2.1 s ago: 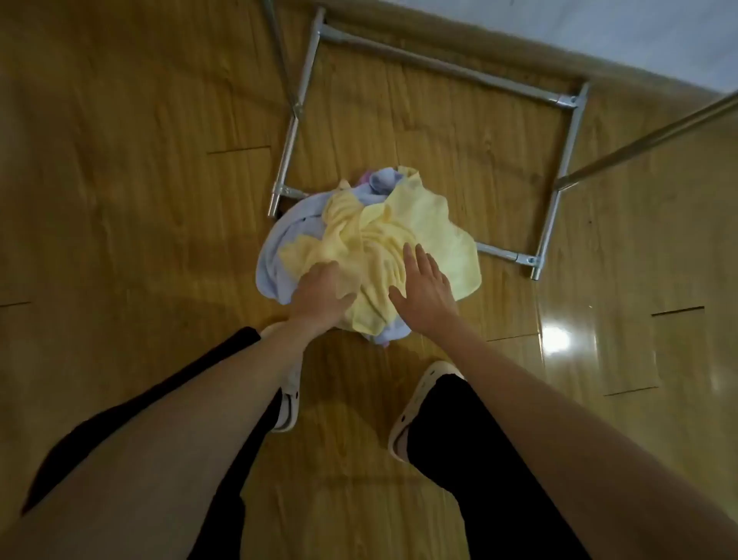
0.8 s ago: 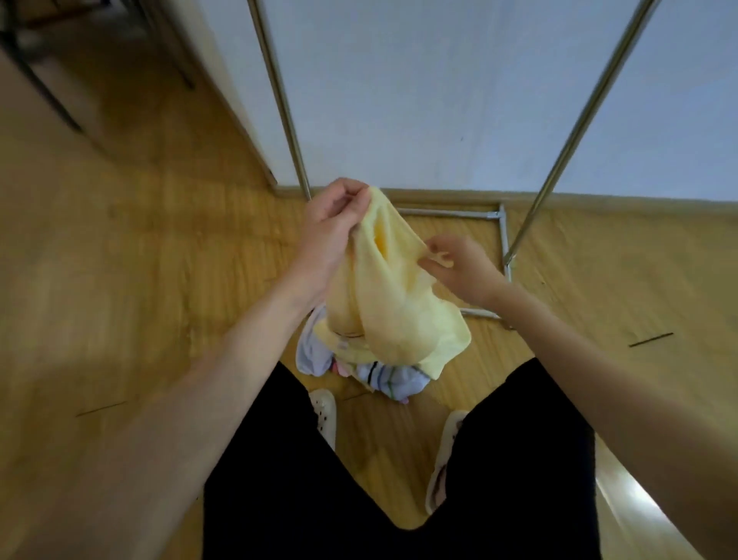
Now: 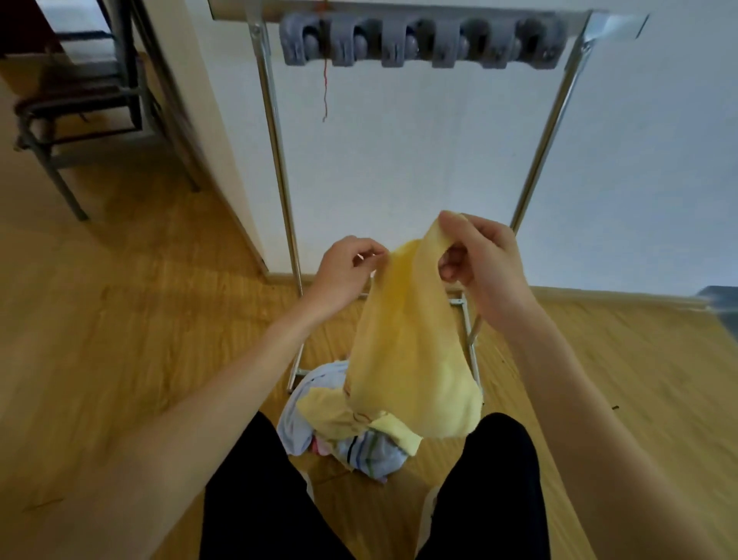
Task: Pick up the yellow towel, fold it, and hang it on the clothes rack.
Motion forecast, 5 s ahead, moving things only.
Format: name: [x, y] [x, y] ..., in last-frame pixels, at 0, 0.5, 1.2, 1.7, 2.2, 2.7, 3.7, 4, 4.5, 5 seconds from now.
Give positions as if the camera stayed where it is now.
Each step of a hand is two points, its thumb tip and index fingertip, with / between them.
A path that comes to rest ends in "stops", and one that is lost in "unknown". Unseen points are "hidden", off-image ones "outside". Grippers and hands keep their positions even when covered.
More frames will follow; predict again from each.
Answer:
yellow towel with red and orange stripes: [409, 341] [381, 319] [369, 349] [351, 349] [343, 363] [344, 357] [352, 363] [375, 372] [424, 352] [428, 325]
left hand: [380, 255]/[390, 257] [371, 302]/[365, 275] [331, 275]/[333, 265] [326, 257]/[339, 247] [322, 253]/[336, 243] [330, 254]/[343, 243] [305, 282]/[304, 270] [322, 289]/[321, 286] [367, 271]/[367, 270] [383, 236]/[393, 233]
right hand: [442, 215]/[438, 247] [404, 212]/[390, 226] [448, 267]/[441, 283] [409, 341]/[407, 329] [387, 358]/[378, 352] [348, 366]/[348, 362] [403, 317]/[407, 318] [424, 290]/[428, 290] [483, 257]/[485, 254] [501, 223]/[492, 220]

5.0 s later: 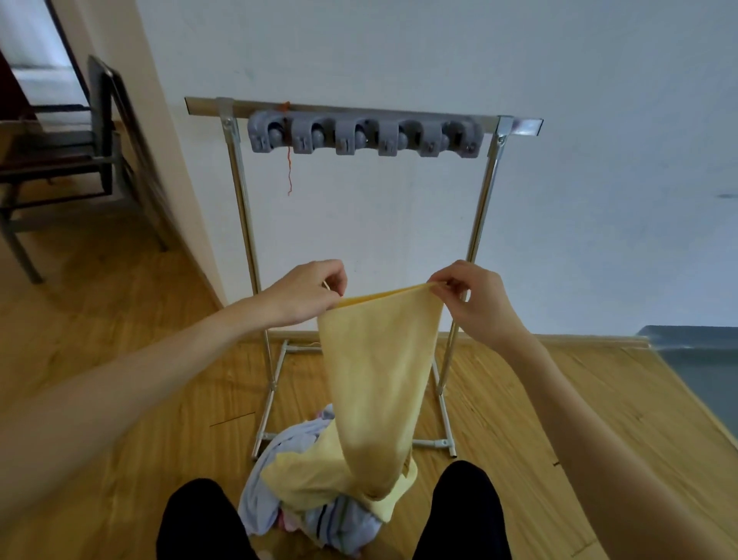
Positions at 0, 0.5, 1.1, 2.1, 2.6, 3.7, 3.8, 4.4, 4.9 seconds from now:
yellow towel with red and orange stripes: [378, 381] [360, 396] [365, 404] [363, 367] [370, 360] [344, 383] [342, 380] [367, 380] [411, 330]
left hand: [335, 301]/[343, 298] [326, 335]/[363, 351] [360, 340]/[359, 343] [389, 262]/[368, 271] [374, 250]/[376, 227] [360, 356]/[353, 366] [366, 356]/[361, 363] [386, 359]/[371, 362] [375, 318]/[385, 319]
right hand: [436, 287]/[429, 284] [407, 291]/[399, 288] [404, 290]/[397, 285] [403, 273]/[397, 264] [405, 241]/[401, 229] [436, 378]/[449, 366] [425, 397]/[432, 385] [388, 372]/[400, 377] [472, 328]/[471, 316]

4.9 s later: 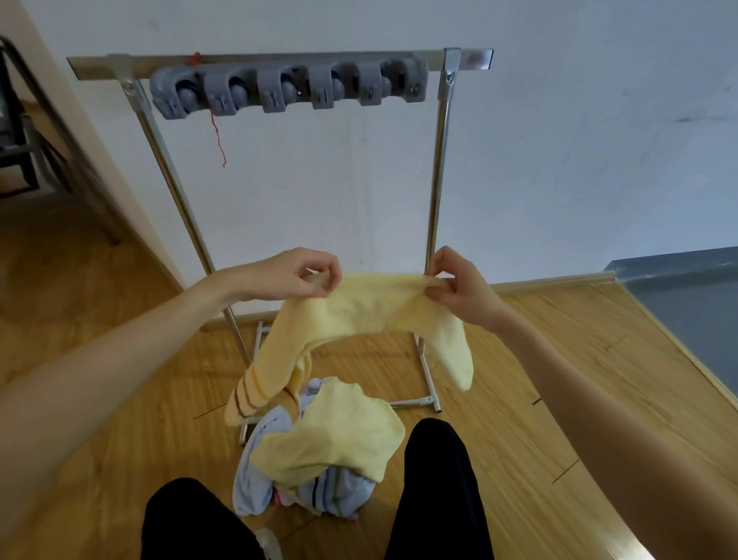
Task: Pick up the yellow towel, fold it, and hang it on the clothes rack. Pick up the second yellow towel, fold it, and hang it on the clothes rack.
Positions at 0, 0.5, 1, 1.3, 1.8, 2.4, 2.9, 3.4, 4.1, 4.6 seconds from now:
yellow towel with red and orange stripes: [363, 304] [412, 143] [445, 46] [445, 58] [416, 119] [408, 145] [415, 154] [395, 240] stops
plain yellow towel: [334, 433] [334, 433] [334, 433] [334, 433] [334, 433] [334, 433] [334, 433] [334, 433] [334, 433] [316, 361]
left hand: [326, 295]/[336, 294] [363, 159]/[383, 134] [383, 74]/[402, 50] [397, 80]/[418, 57] [390, 141]/[413, 101] [398, 201]/[389, 199] [385, 248]/[398, 227] [321, 368]/[324, 334] [284, 437]/[284, 431] [327, 389]/[322, 391]
right hand: [433, 290]/[430, 279] [485, 154]/[446, 143] [508, 76]/[486, 64] [477, 96]/[464, 82] [452, 151]/[434, 132] [439, 184]/[446, 190] [419, 203]/[425, 207] [367, 364]/[370, 351] [353, 435]/[352, 423] [364, 404]/[364, 394]

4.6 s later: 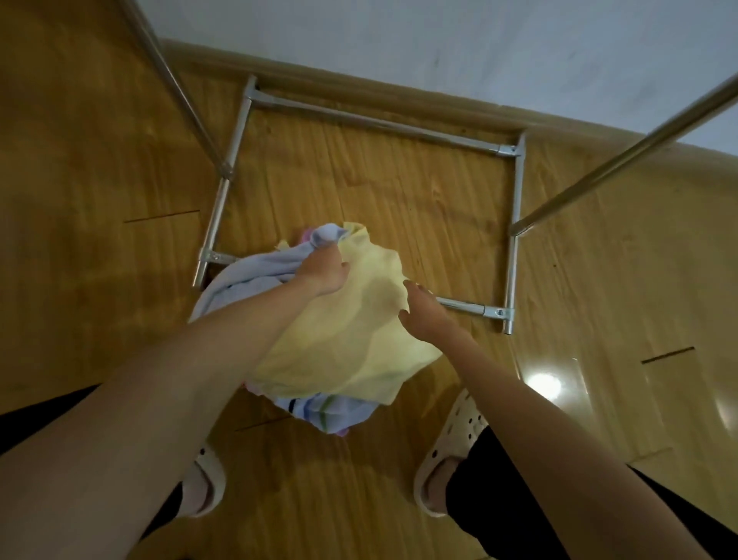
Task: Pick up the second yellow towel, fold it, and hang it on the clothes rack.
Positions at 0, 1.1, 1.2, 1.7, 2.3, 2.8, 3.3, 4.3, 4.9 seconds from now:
plain yellow towel: [349, 323] [307, 389] [296, 418] hidden hidden hidden hidden hidden hidden
left hand: [347, 261]/[337, 260] [362, 368]/[375, 343] [349, 397]/[362, 362] unknown
right hand: [405, 310]/[408, 287] [387, 379]/[359, 354] [382, 422]/[367, 388] unknown

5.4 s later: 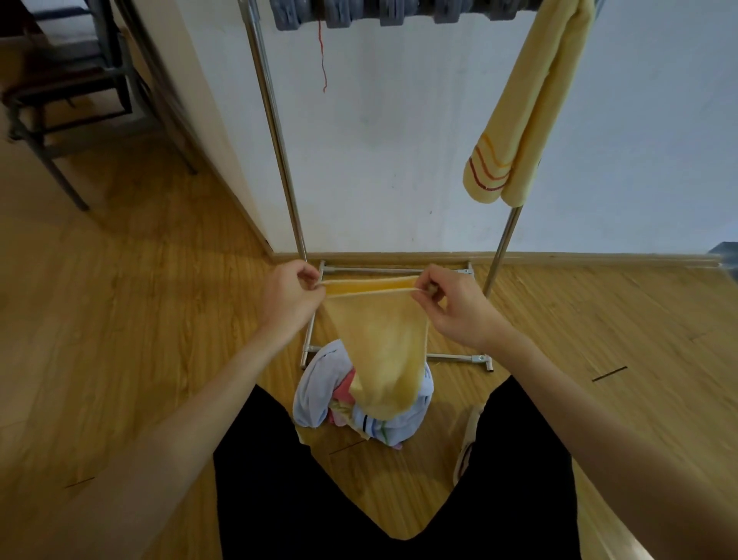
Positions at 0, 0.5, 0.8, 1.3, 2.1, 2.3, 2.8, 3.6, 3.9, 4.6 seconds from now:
plain yellow towel: [381, 341] [388, 275] [401, 270] [394, 311] [416, 296] [412, 281] [412, 265] [426, 253] [422, 257] [385, 284]
left hand: [324, 289]/[324, 278] [332, 172]/[357, 171] [340, 172]/[387, 167] [356, 266]/[400, 273] [418, 217]/[411, 221] [428, 161]/[417, 169] [448, 135]/[426, 144] [412, 217]/[392, 161] [413, 290]/[409, 278] [410, 246]/[403, 258]
right hand: [414, 292]/[420, 294] [472, 209]/[481, 204] [484, 166]/[474, 156] [444, 204]/[430, 200] [456, 185]/[449, 178] [450, 157]/[444, 154] [463, 145]/[447, 130] [461, 131]/[455, 105] [462, 131]/[457, 109] [464, 326]/[479, 306]

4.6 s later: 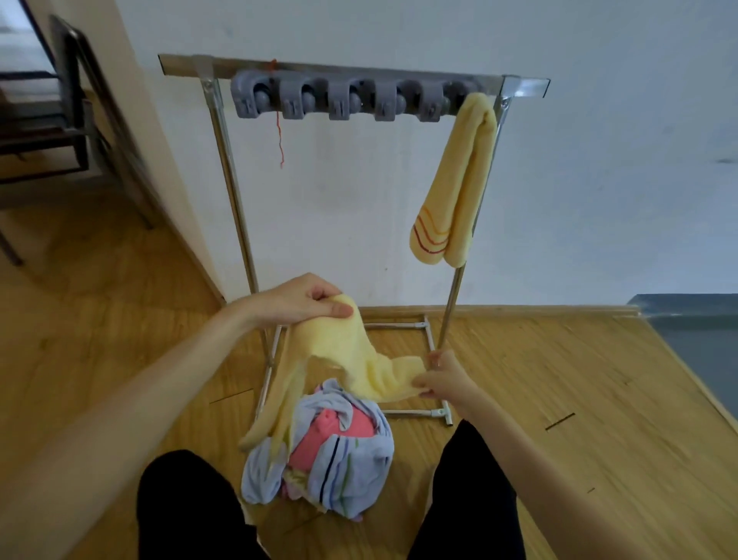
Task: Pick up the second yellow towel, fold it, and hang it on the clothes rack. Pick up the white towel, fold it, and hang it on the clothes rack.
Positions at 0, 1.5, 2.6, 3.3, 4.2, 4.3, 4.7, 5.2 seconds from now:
plain yellow towel: [334, 344] [404, 329] [514, 65] [471, 118] [436, 150] [436, 155] [424, 213] hidden
left hand: [355, 310]/[349, 320] [351, 297]/[374, 309] [468, 69]/[482, 56] [444, 144]/[471, 118] [418, 227]/[404, 219] [423, 236]/[409, 225] [396, 304]/[395, 281] [302, 428]/[300, 422]
right hand: [412, 383]/[426, 362] [470, 334]/[426, 334] [568, 104]/[557, 78] [506, 179]/[491, 171] [473, 241]/[470, 237] [469, 246]/[465, 242] [441, 302]/[448, 287] [370, 438]/[371, 431]

